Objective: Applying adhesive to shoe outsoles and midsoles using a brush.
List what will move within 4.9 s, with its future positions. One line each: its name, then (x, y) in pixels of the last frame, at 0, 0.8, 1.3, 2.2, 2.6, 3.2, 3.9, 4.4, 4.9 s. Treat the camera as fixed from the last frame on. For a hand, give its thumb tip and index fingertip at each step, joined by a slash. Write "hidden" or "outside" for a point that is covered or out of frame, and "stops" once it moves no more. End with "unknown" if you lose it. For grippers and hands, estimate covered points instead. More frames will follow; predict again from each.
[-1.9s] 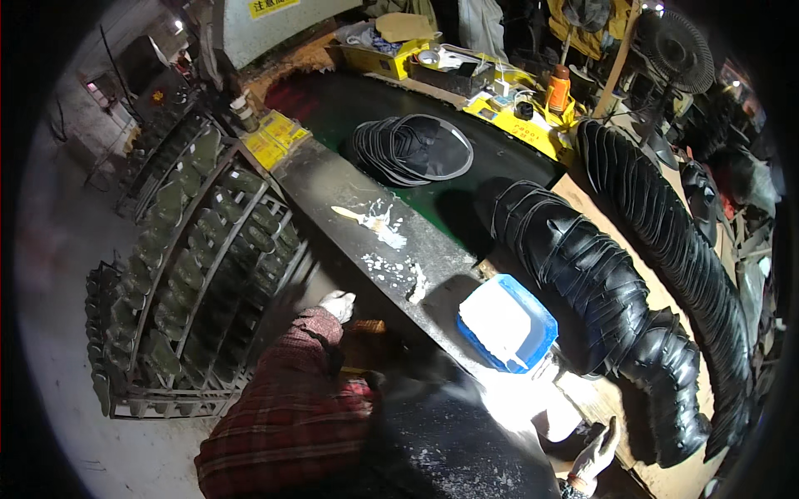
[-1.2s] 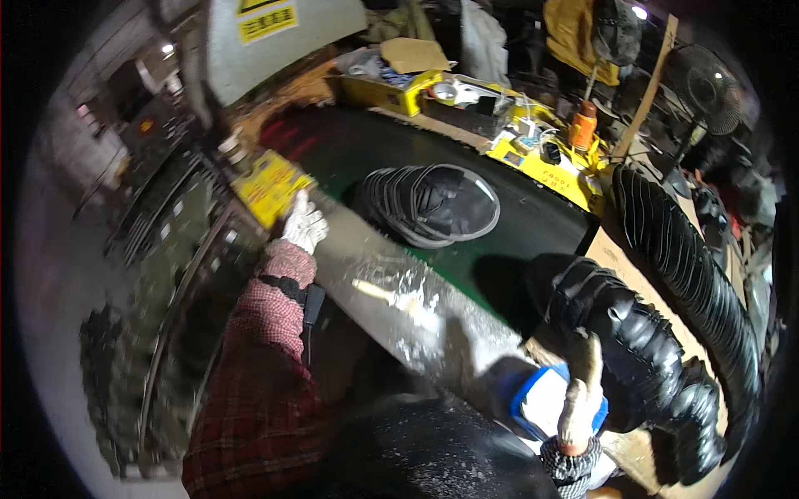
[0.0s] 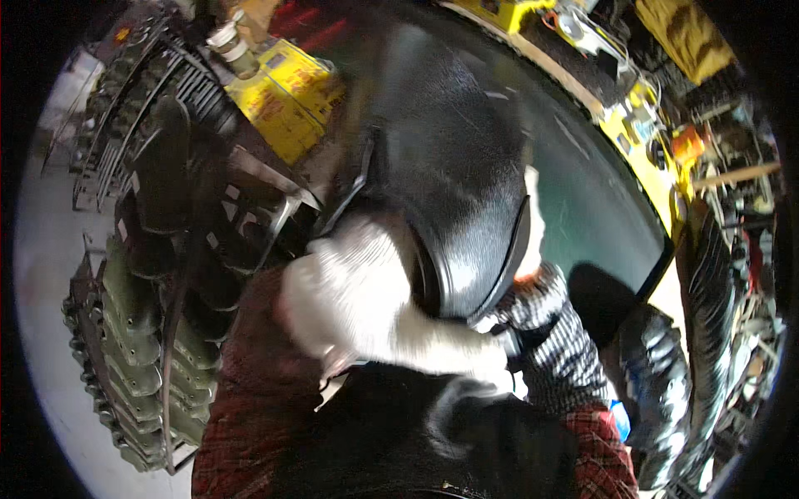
wooden-handled glue brush: hidden (529, 329) (569, 432) (599, 468) (564, 431) (521, 433) (581, 436) (550, 410) (540, 402)
nested stack of black shoe uppers: (443, 200) (402, 209) (380, 205) stops
black leather shoe upper: hidden hidden (451, 145) (511, 352) (510, 372) (551, 368) (520, 341) (492, 358) (573, 208)
left hand: (466, 337)/(434, 241) (402, 233)/(371, 188) (327, 261)/(322, 203) (477, 375)/(487, 363) (503, 384)/(503, 377) (518, 388)/(530, 378) (508, 358)/(519, 349) (488, 376)/(497, 359) (543, 286)/(544, 284)
right hand: (501, 177)/(486, 174) (535, 323)/(540, 326) (561, 456)/(568, 444) (600, 480)/(600, 478) (557, 448)/(571, 448) (520, 453)/(531, 445) (578, 442)/(581, 434) (540, 437)/(545, 431) (546, 424)/(551, 415)

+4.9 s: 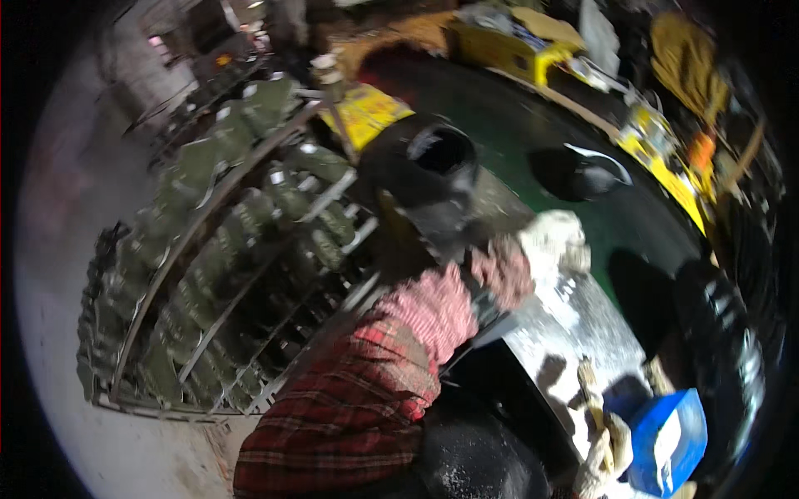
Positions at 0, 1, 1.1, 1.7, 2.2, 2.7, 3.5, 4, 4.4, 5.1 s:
wooden-handled glue brush: (594, 405) (673, 452) (700, 479) (677, 493) (576, 385) (584, 353) (577, 360) (553, 351) (608, 435) (693, 476)
green shoe last with white sole: hidden hidden (405, 210) (513, 358) (518, 354) (524, 359) (502, 353) (522, 305) (581, 158) (581, 158)
right hand: (604, 430)/(610, 419) (654, 476)/(673, 467) (688, 494)/(700, 486) unknown

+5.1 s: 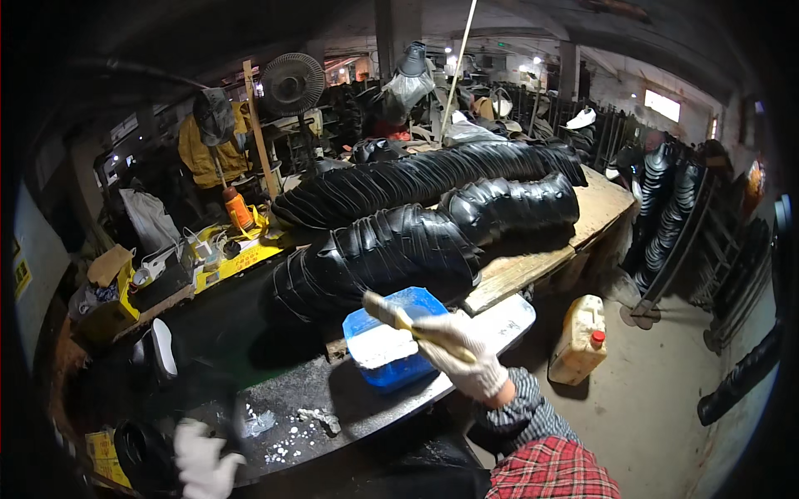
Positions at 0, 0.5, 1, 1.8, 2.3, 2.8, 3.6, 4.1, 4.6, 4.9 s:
wooden-handled glue brush: (406, 324) (442, 317) (364, 302) hidden hidden hidden (263, 381) (204, 440) (317, 445) (297, 399)
black leather shoe upper: (210, 409) (254, 425) (261, 459) (247, 471) (267, 470) (265, 452) (237, 447) (236, 413) (235, 414) (226, 445)
left hand: (238, 463)/(217, 442) (228, 419)/(217, 403) (259, 480)/(262, 474) (247, 486)/(246, 484) (265, 490)/(260, 484) (265, 474)/(264, 469) (262, 460)/(260, 454) (276, 465)/(277, 462) (237, 448)/(244, 448) (232, 461)/(237, 460)
right hand: (421, 348)/(413, 331) (424, 320)/(436, 319) (401, 331)/(389, 302) (406, 294)/(395, 271) (515, 319)/(505, 296) (474, 294)/(466, 269) (278, 377)/(273, 373) (228, 459)/(221, 450) (341, 413)/(335, 411) (327, 401)/(312, 391)

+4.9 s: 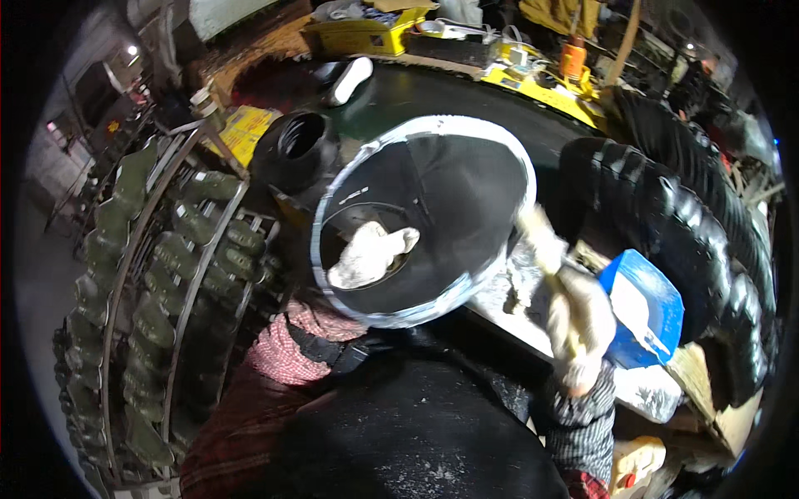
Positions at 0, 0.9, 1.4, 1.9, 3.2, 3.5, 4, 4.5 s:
wooden-handled glue brush: (549, 262) (535, 285) (481, 291) (571, 323) (487, 233) (440, 317) (479, 311) (469, 220)
black leather shoe upper: (424, 221) (373, 91) stops
green shoe last with white sole: hidden (147, 165) (143, 165) (189, 157) (422, 286) (426, 281) (418, 278) (404, 292)
left hand: (402, 235)/(408, 240) (401, 153)/(406, 152) (145, 163)/(126, 175) (182, 201)/(200, 181) (382, 287)/(416, 298) (386, 280)/(426, 290) (374, 270)/(412, 281) (363, 290)/(395, 298)
right hand: (571, 296)/(572, 274) (560, 285)/(557, 286) (517, 290)/(511, 293) (581, 333)/(585, 315) (522, 225)/(516, 229) (450, 309)/(449, 305) (512, 318)/(504, 308) (487, 244)/(481, 225)

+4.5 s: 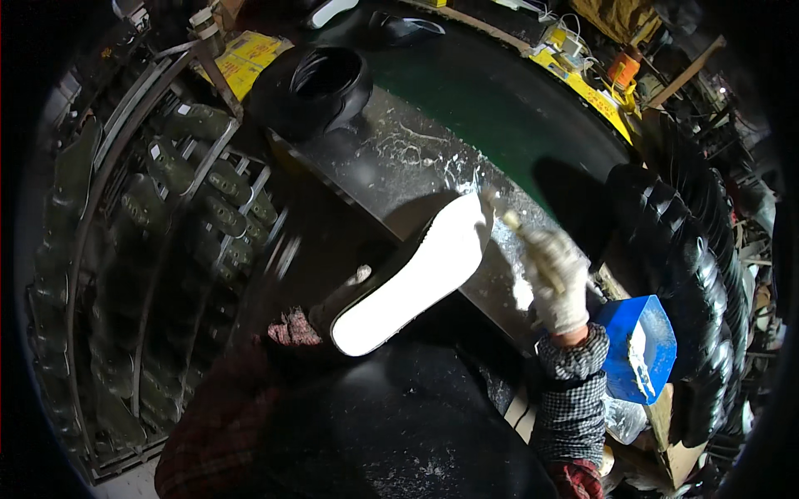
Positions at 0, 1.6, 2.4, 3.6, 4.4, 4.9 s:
wooden-handled glue brush: (514, 225) (651, 381) (557, 299) (554, 369) (549, 327) (507, 291)
green shoe last with white sole: (409, 277) (407, 24) stops
black leather shoe upper: hidden (453, 158) (460, 233) (501, 235) (454, 71) (454, 71)
left hand: (364, 270)/(400, 284) (421, 186)/(403, 215) (438, 249)/(442, 256) (455, 243)/(457, 252) (461, 123)/(458, 114) (33, 259)/(30, 235)
right hand: (527, 257)/(528, 235) (670, 374)/(665, 380) (577, 313)/(575, 301) (594, 376)/(596, 362) (558, 356)/(560, 337) (527, 318)/(521, 299)

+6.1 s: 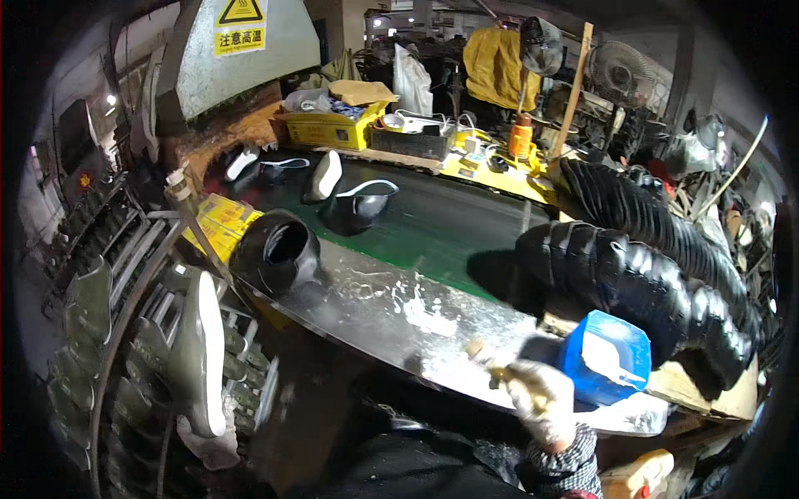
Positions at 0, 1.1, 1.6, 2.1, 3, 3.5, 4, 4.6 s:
wooden-handled glue brush: (499, 371) (444, 356) (447, 325) (442, 398) (444, 393) (407, 348) (503, 378) (644, 357)
green shoe last with white sole: (200, 356) (400, 377) (400, 379) (400, 369) (383, 370) (371, 346) (375, 194) (375, 194)
left hand: (176, 418)/(188, 397) (360, 381)/(402, 391) (360, 386)/(399, 398) (366, 372)/(402, 370) (338, 379)/(380, 388) (332, 346)/(361, 347) (267, 241)/(248, 225) (224, 242)/(217, 229)
right hand: (518, 385)/(521, 367) (481, 356)/(476, 350) (457, 324)/(455, 325) (452, 403)/(451, 402) (474, 387)/(465, 376) (432, 360)/(423, 343) (517, 395)/(519, 376) (649, 383)/(657, 367)

